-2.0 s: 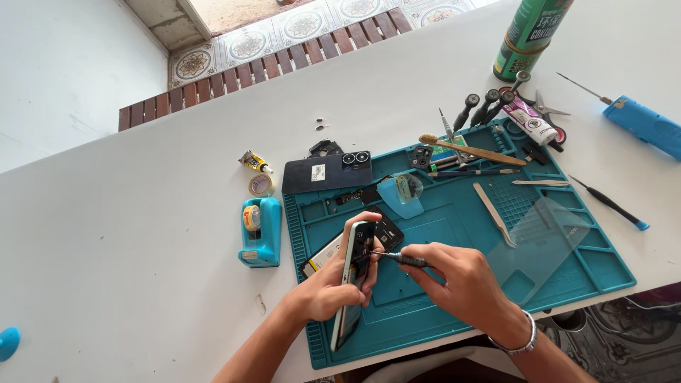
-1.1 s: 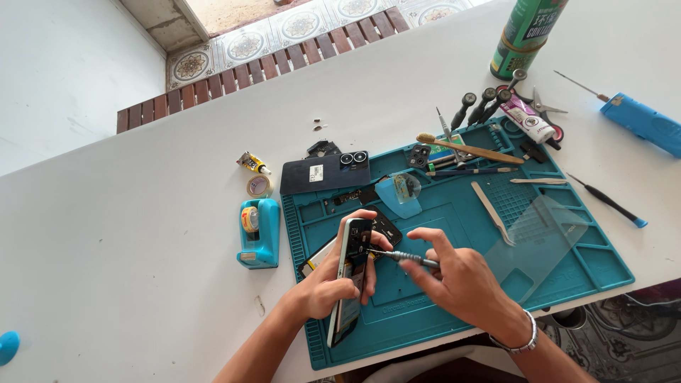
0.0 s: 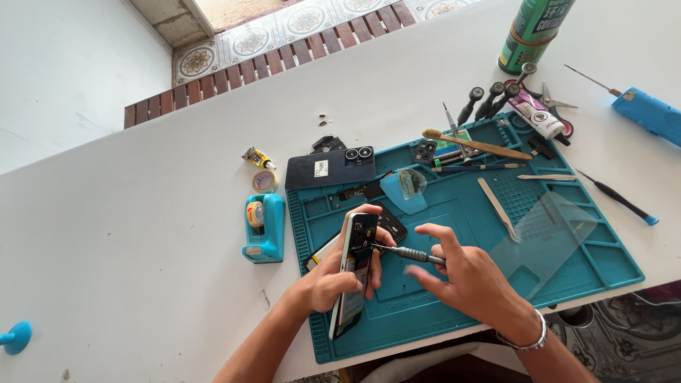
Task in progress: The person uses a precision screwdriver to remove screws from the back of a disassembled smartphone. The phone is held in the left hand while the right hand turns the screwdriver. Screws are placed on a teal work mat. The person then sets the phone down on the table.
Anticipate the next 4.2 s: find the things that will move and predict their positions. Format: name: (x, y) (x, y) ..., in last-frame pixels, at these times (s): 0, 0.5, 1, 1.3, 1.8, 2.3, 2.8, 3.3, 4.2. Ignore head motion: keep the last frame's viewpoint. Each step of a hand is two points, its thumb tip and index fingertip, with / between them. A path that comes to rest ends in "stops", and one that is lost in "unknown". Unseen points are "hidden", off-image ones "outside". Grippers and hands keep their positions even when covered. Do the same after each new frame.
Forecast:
dark gray precision screwdriver: (416, 254) (419, 256) (417, 260) (418, 259) (420, 260) (433, 255) (435, 249) (439, 251) (489, 235)
left hand: (350, 289)/(373, 203) (351, 289)/(377, 202) (351, 289)/(377, 205) (352, 289)/(378, 204) (351, 290)/(377, 203) (352, 288)/(375, 201) (342, 271)/(368, 193) (340, 274)/(371, 199) (347, 286)/(384, 209)
right hand: (410, 273)/(424, 227) (423, 271)/(420, 253) (415, 273)/(412, 254) (416, 272)/(414, 255) (420, 270)/(419, 257) (425, 263)/(428, 248) (430, 257)/(433, 244) (430, 256)/(432, 244) (495, 244)/(493, 230)

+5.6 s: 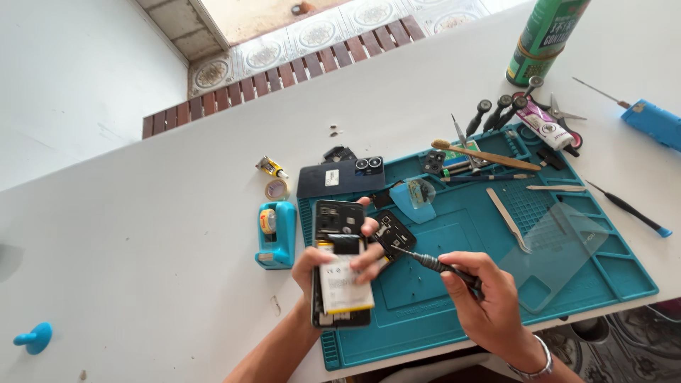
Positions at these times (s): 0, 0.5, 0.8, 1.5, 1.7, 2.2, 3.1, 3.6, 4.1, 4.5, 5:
opened smartphone with mint-green frame: (342, 264) (337, 249) (358, 265) (370, 271) (371, 271) (370, 271) (387, 293) (374, 286) stops
dark gray precision screwdriver: (437, 265) (435, 260) (427, 263) (426, 263) (427, 263) (425, 269) (445, 279) (434, 276) stops
left hand: (327, 256)/(366, 198) (319, 231)/(374, 211) (349, 252)/(396, 248) (365, 259)/(405, 256) (354, 238)/(403, 254) (352, 237)/(402, 258) (394, 276)/(410, 280) (370, 251)/(403, 278) (379, 253)/(392, 281) (378, 249)/(388, 283) (379, 245)/(388, 282)
right hand: (444, 276)/(443, 260) (445, 270)/(442, 252) (436, 276)/(430, 250) (434, 277)/(425, 252) (433, 276)/(426, 253) (429, 280)/(425, 258) (443, 278)/(443, 275) (426, 286)/(431, 269) (439, 278)/(436, 275) (433, 287)/(436, 272) (435, 287)/(436, 260)

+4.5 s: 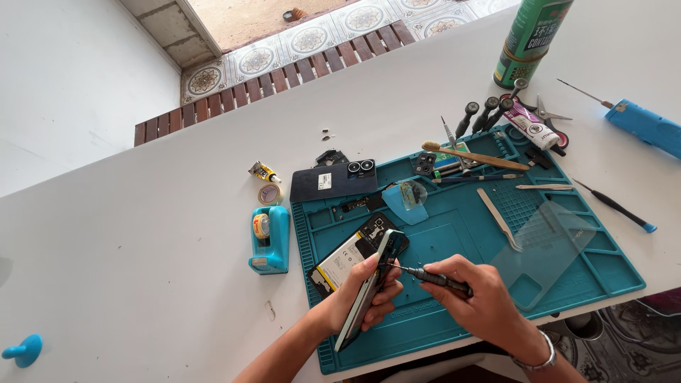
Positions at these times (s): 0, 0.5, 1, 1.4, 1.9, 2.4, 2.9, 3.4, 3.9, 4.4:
opened smartphone with mint-green frame: (370, 289) (369, 285) (368, 283) (369, 284) (368, 282) (365, 277) (351, 270) (354, 272) (369, 284) (360, 274)
dark gray precision screwdriver: (431, 277) (429, 274) (426, 271) (428, 272) (426, 272) (434, 273) (441, 262) (444, 260) (453, 257) (451, 266)
left hand: (370, 251)/(382, 285) (372, 247)/(382, 283) (369, 244)/(383, 278) (369, 245)/(386, 279) (366, 242)/(383, 278) (361, 237)/(389, 272) (324, 239)/(392, 243) (338, 247)/(400, 236) (376, 256)/(415, 248) (355, 239)/(412, 246)
right hand: (426, 288)/(429, 272) (428, 287)/(429, 260) (422, 283)/(428, 247) (426, 281)/(426, 254) (420, 290)/(423, 260) (427, 278)/(426, 261) (436, 263)/(434, 254) (437, 260)/(437, 252) (448, 257)/(448, 246) (444, 267)/(442, 252)

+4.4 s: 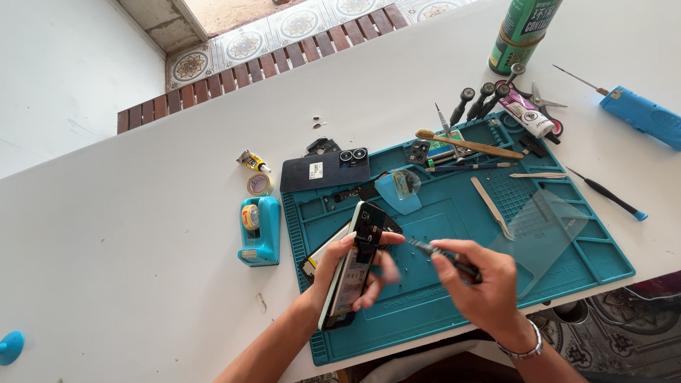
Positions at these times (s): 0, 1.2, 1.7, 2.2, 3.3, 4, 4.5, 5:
opened smartphone with mint-green frame: (352, 266) (363, 275) (362, 273) (365, 275) (366, 276) (344, 264) (345, 263) (358, 269)
dark gray precision screwdriver: (445, 256) (419, 265) (422, 262) (420, 263) (419, 265) (441, 248) (451, 250) (459, 251)
left hand: (348, 230)/(405, 236) (363, 232)/(400, 275) (359, 229)/(399, 270) (365, 233)/(400, 272) (361, 237)/(402, 266) (315, 227)/(396, 228) (317, 228)/(396, 222) (342, 230)/(414, 245)
right hand: (437, 257)/(436, 242) (418, 277)/(411, 251) (418, 273)/(417, 250) (416, 274)/(414, 249) (416, 278)/(415, 251) (437, 249)/(437, 238) (445, 247)/(445, 236) (456, 248)/(456, 238)

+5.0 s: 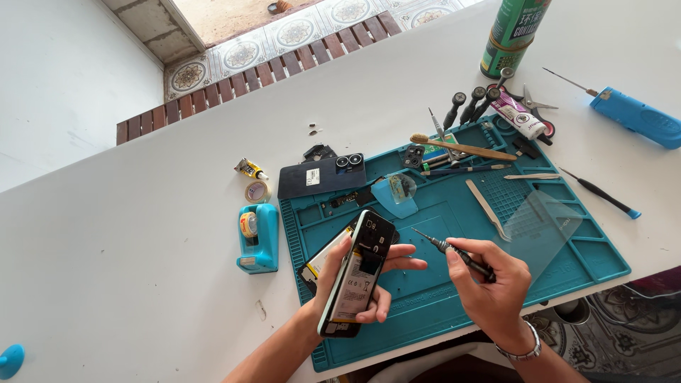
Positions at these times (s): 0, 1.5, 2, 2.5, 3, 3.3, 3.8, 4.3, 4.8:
dark gray precision screwdriver: (455, 253) (433, 255) (430, 257) (439, 255) (438, 253) (437, 251) (436, 248) (438, 242) (432, 249)
left hand: (339, 235)/(411, 249) (351, 238)/(397, 264) (354, 237)/(393, 268) (359, 244)/(398, 275) (358, 242)/(397, 273) (357, 242)/(396, 272) (356, 238)/(395, 266) stops
right hand: (452, 250)/(452, 240) (427, 253)/(424, 245) (419, 262)/(422, 247) (431, 251)/(433, 251) (432, 257)/(436, 231) (432, 257)/(441, 227) (431, 256)/(443, 220) (436, 253)/(434, 231) (430, 260)/(427, 241)

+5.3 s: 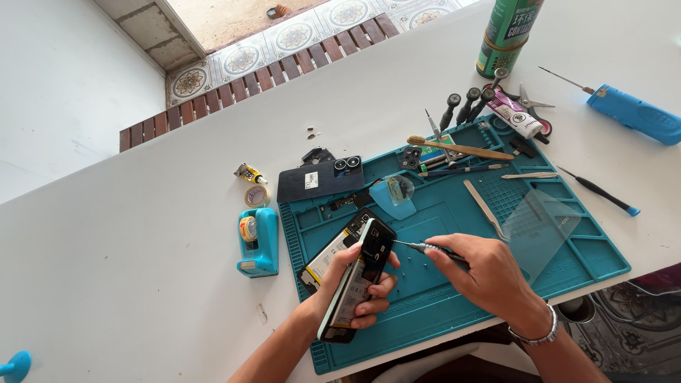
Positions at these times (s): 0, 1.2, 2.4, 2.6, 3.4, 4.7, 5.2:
dark gray precision screwdriver: (433, 249) (431, 250) (439, 251) (440, 251) (447, 249) (434, 257) (430, 253)
left hand: (356, 241)/(395, 267) (357, 245)/(395, 268) (340, 245)/(398, 232) (340, 244)/(399, 234) (341, 244)/(401, 237) (364, 251)/(411, 258) (361, 248)/(408, 255)
right hand: (430, 255)/(428, 241) (427, 271)/(436, 226) (432, 260)/(433, 246) (433, 261)/(434, 246) (441, 255)/(443, 240) (423, 275)/(430, 245) (419, 274)/(431, 235)

